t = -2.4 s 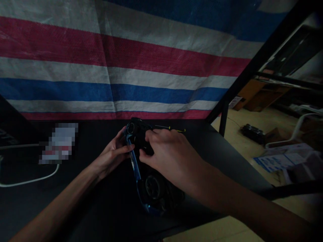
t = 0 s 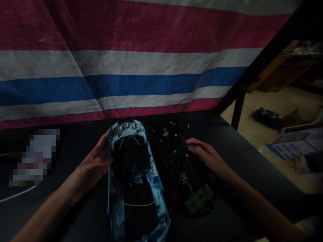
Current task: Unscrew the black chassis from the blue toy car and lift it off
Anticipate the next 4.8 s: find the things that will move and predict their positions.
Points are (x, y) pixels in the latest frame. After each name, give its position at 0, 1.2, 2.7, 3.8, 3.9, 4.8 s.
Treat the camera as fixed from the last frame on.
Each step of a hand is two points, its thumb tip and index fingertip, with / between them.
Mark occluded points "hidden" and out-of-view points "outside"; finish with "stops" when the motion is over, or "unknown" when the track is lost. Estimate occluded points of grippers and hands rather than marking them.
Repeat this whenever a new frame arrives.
black toy car chassis: (179, 165) (180, 166) (182, 166) (181, 166) (183, 172) (210, 186)
left hand: (112, 157)/(116, 130) (113, 157)/(117, 131) (116, 156)/(116, 131) (116, 156)/(117, 131) (114, 157)/(116, 131) (118, 157)/(124, 138)
right hand: (185, 148)/(184, 148) (186, 147)/(185, 147) (187, 148)/(185, 147) (190, 149)/(183, 152) (198, 158)/(181, 158) (215, 155)/(185, 160)

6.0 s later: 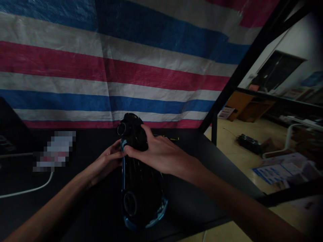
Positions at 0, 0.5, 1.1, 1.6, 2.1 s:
black toy car chassis: (141, 171) (143, 180) (141, 177) (139, 175) (138, 176)
blue toy car body: (126, 180) (125, 180) (122, 177) (120, 173) (119, 174)
right hand: (124, 148)/(136, 131) (121, 156)/(138, 138) (151, 150)/(140, 140) (163, 164)/(162, 163) (159, 163)/(160, 165)

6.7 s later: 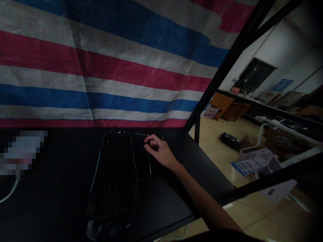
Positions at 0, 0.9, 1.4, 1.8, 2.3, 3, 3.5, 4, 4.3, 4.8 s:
blue toy car body: (94, 178) (94, 178) (94, 178) (94, 178) (94, 178) (137, 174) stops
black screwdriver: (149, 156) (150, 155) (150, 149) (149, 147) (149, 146) (147, 148) (130, 143) stops
right hand: (145, 146)/(145, 144) (146, 144)/(147, 142) (151, 140)/(154, 136) (152, 139)/(158, 136) (153, 140)/(157, 135) (150, 145)/(149, 141) (130, 140)/(135, 139) (131, 144)/(127, 142) (130, 142)/(130, 143) (133, 147)/(125, 142)

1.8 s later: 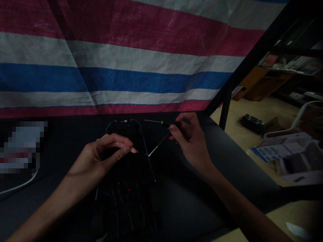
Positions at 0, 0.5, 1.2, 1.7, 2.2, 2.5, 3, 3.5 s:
blue toy car body: (98, 188) (98, 188) (149, 171) (149, 174) (148, 172) (148, 171) stops
black screwdriver: (165, 138) (165, 137) (163, 141) (139, 136) (138, 136) (141, 137) stops
left hand: (132, 149)/(132, 149) (130, 152)/(124, 151) (117, 152)/(128, 154) (121, 157)/(135, 154) stops
right hand: (169, 128)/(177, 123) (170, 129)/(175, 122) (167, 137)/(166, 131) (138, 132)/(146, 129) (140, 138)/(135, 135) (139, 136)/(139, 135) (144, 142)/(131, 135) (134, 134)/(140, 135)

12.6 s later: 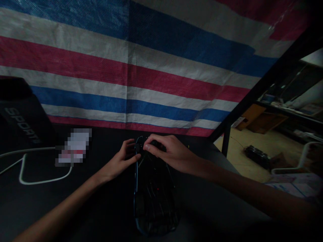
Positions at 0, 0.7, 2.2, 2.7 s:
black screwdriver: (149, 149) (147, 150) (138, 150) (138, 151)
right hand: (145, 148)/(144, 151) (144, 149)/(143, 152) (140, 155)/(132, 147) (138, 155)/(133, 151)

